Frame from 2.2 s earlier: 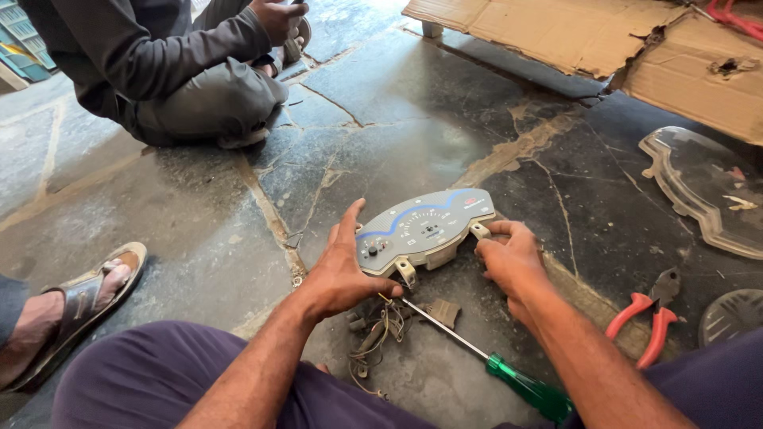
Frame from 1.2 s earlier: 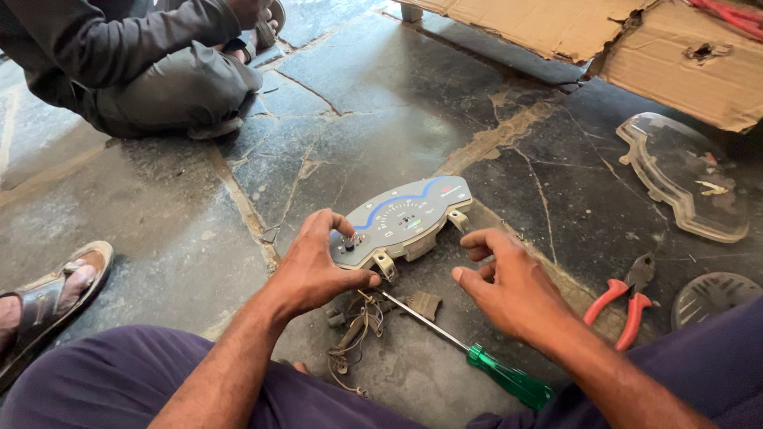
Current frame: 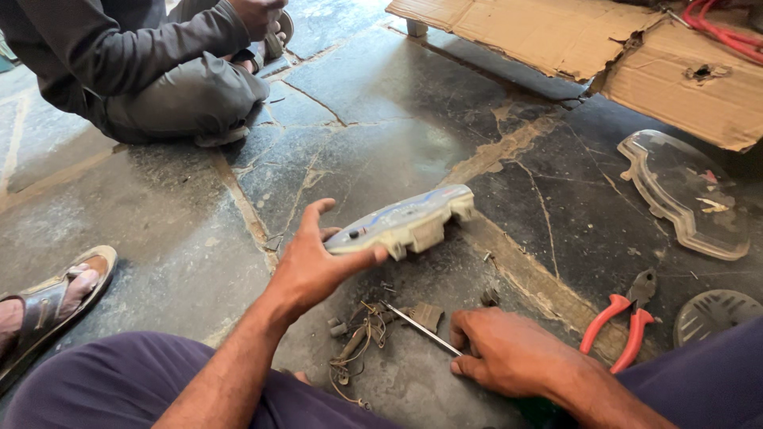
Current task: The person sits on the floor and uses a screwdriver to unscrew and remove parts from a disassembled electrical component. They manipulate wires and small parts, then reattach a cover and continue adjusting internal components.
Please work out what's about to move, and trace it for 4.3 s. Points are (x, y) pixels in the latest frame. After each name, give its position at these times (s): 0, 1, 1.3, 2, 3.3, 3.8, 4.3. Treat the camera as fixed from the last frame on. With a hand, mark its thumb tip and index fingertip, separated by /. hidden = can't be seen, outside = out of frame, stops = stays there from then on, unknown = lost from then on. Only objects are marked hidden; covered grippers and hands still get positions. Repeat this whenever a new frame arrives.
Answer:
wiring harness with connector: (366, 334) (366, 334) (366, 334) (366, 334) (375, 333) (401, 345) (396, 332)
left hand: (380, 255)/(325, 201) (377, 290)/(344, 188) (377, 290)/(344, 186) (378, 288)/(345, 187) (372, 296)/(315, 205) (414, 331)/(404, 311) (397, 305)/(399, 258)
right hand: (456, 369)/(464, 349) (440, 350)/(448, 325) (439, 348)/(446, 322) (384, 342)/(364, 298) (409, 303)/(402, 290) (412, 300)/(403, 283) (416, 304)/(406, 285)

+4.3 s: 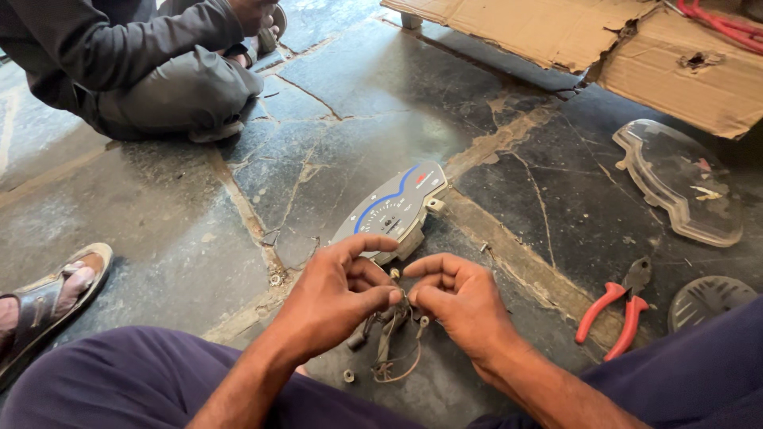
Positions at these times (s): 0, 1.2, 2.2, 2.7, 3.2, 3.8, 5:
wiring harness with connector: (393, 322) (410, 294) (422, 231) (383, 243) hidden hidden hidden
left hand: (395, 295)/(396, 248) (312, 204)/(323, 203) (367, 214)/(393, 209) (367, 213)/(365, 184) outside (252, 199)/(259, 209) (369, 279)/(333, 237)
right hand: (413, 294)/(404, 275) (408, 275)/(401, 255) (436, 239)/(422, 255) (411, 309)/(398, 287) (429, 313)/(429, 290) (429, 297)/(431, 278) (432, 290)/(441, 285)

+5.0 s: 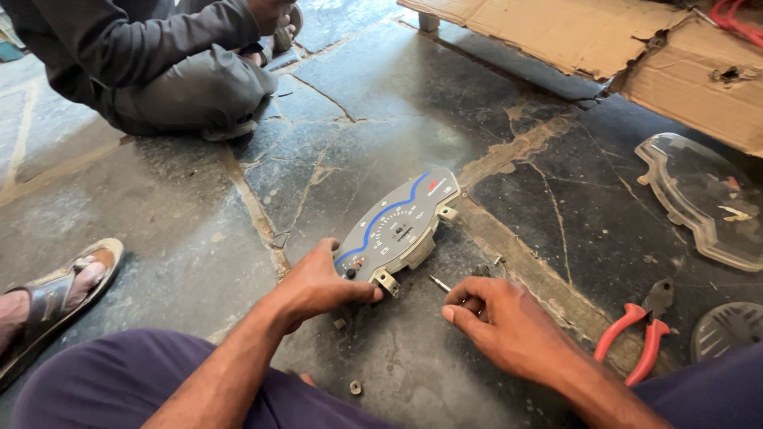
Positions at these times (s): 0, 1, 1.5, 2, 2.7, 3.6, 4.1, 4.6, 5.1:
speedometer instrument cluster: (397, 229) (378, 175) (407, 190) (359, 162) (458, 158) (459, 163) (412, 176) (424, 184) (432, 187)
left hand: (379, 296)/(342, 250) (325, 216)/(333, 219) (340, 217)/(394, 233) (294, 215)/(373, 209) (371, 244)/(396, 236) (386, 249)/(405, 225) (366, 237)/(404, 226) (375, 241)/(409, 234) (381, 242)/(413, 238)
right hand: (444, 311)/(452, 306) (431, 316)/(415, 283) (440, 323)/(427, 304) (434, 271)/(433, 266) (423, 251)/(417, 239) (439, 254)/(428, 246) (423, 258)/(423, 246) (426, 258)/(425, 252) (430, 257)/(428, 246)

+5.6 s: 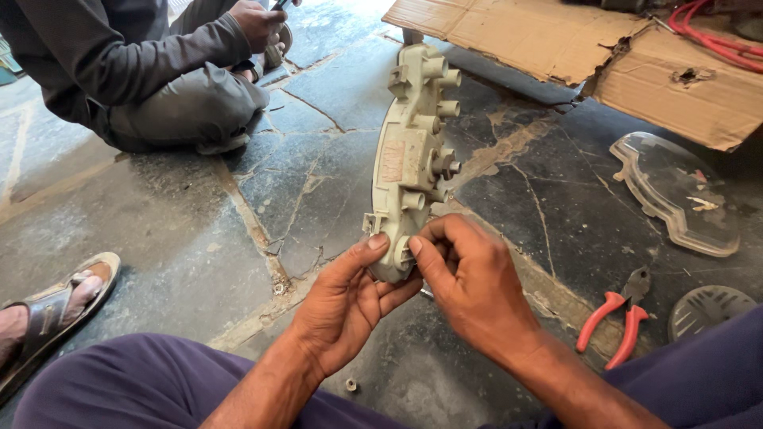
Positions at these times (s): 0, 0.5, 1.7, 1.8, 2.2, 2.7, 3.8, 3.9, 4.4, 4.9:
speedometer instrument cluster: (411, 161) (419, 159) (332, 120) (329, 121) (324, 136) (300, 138) (338, 139) (329, 141) (329, 136) (341, 136)
small metal screw: (407, 247) (408, 249) (350, 202) (347, 200) (333, 196) (315, 192) (351, 206) (346, 202) (345, 199) (358, 207)
left hand: (377, 237)/(407, 237) (380, 237)/(411, 236) (308, 203)/(334, 193) (307, 203)/(335, 193) (295, 206)/(343, 202) (274, 199)/(346, 190) (309, 208)/(364, 202) (303, 206)/(363, 200) (302, 203)/(357, 194) (316, 209)/(366, 200)
right hand: (416, 241)/(424, 242) (419, 245)/(424, 242) (412, 328)/(369, 278) (398, 332)/(358, 288) (382, 331)/(370, 322) (431, 183)/(421, 181) (354, 224)/(366, 198) (352, 228)/(363, 199) (358, 236)/(353, 220) (363, 233)/(373, 230)

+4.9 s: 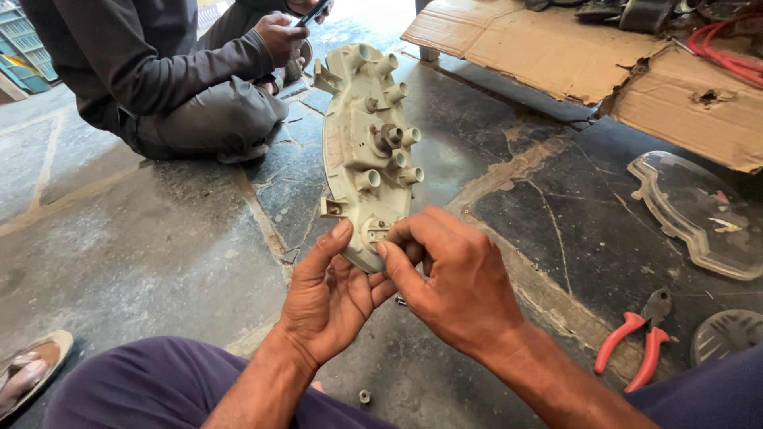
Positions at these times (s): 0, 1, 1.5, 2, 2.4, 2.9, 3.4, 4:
speedometer instrument cluster: (367, 155) (376, 156) (307, 136) (323, 137) (331, 139) (365, 143) (352, 151) (362, 158)
small metal screw: (381, 223) (388, 227) (330, 201) (342, 198) (349, 202) (373, 211) (358, 210) (369, 223)
small metal screw: (380, 243) (389, 246) (333, 225) (344, 222) (351, 225) (375, 236) (362, 234) (372, 247)
left hand: (341, 225)/(388, 216) (347, 227)/(385, 218) (292, 205)/(332, 198) (306, 201)/(345, 193) (313, 205)/(349, 198) (332, 210)/(386, 214) (317, 211)/(384, 213) (327, 222)/(391, 218)
right hand: (387, 249)/(396, 246) (386, 250)/(404, 260) (402, 412)/(373, 354) (427, 417)/(396, 356) (499, 269)/(502, 265) (507, 282)/(510, 279) (524, 291)/(528, 286) (391, 218)/(389, 204)

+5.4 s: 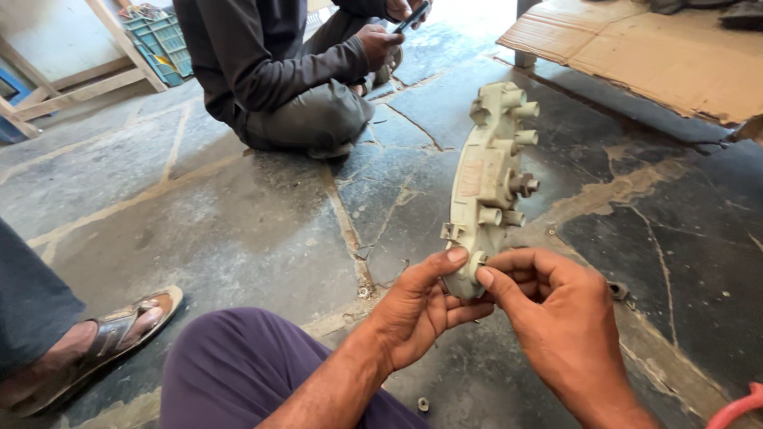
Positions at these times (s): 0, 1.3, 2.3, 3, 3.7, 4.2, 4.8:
speedometer instrument cluster: (489, 188) (502, 191) (482, 186) (470, 191) stops
small metal screw: (482, 267) (482, 273) (474, 268) (468, 279) hidden hidden hidden
left hand: (454, 250)/(483, 257) (459, 258)/(479, 269) (449, 259)/(480, 261) (447, 269)/(484, 262) (461, 264)/(482, 255) stops
right hand: (483, 269)/(488, 268) (482, 276)/(485, 280) (478, 279)/(484, 274) (469, 288)/(480, 276) (479, 288)/(482, 280) (477, 282)/(479, 280) (477, 288)/(482, 287)

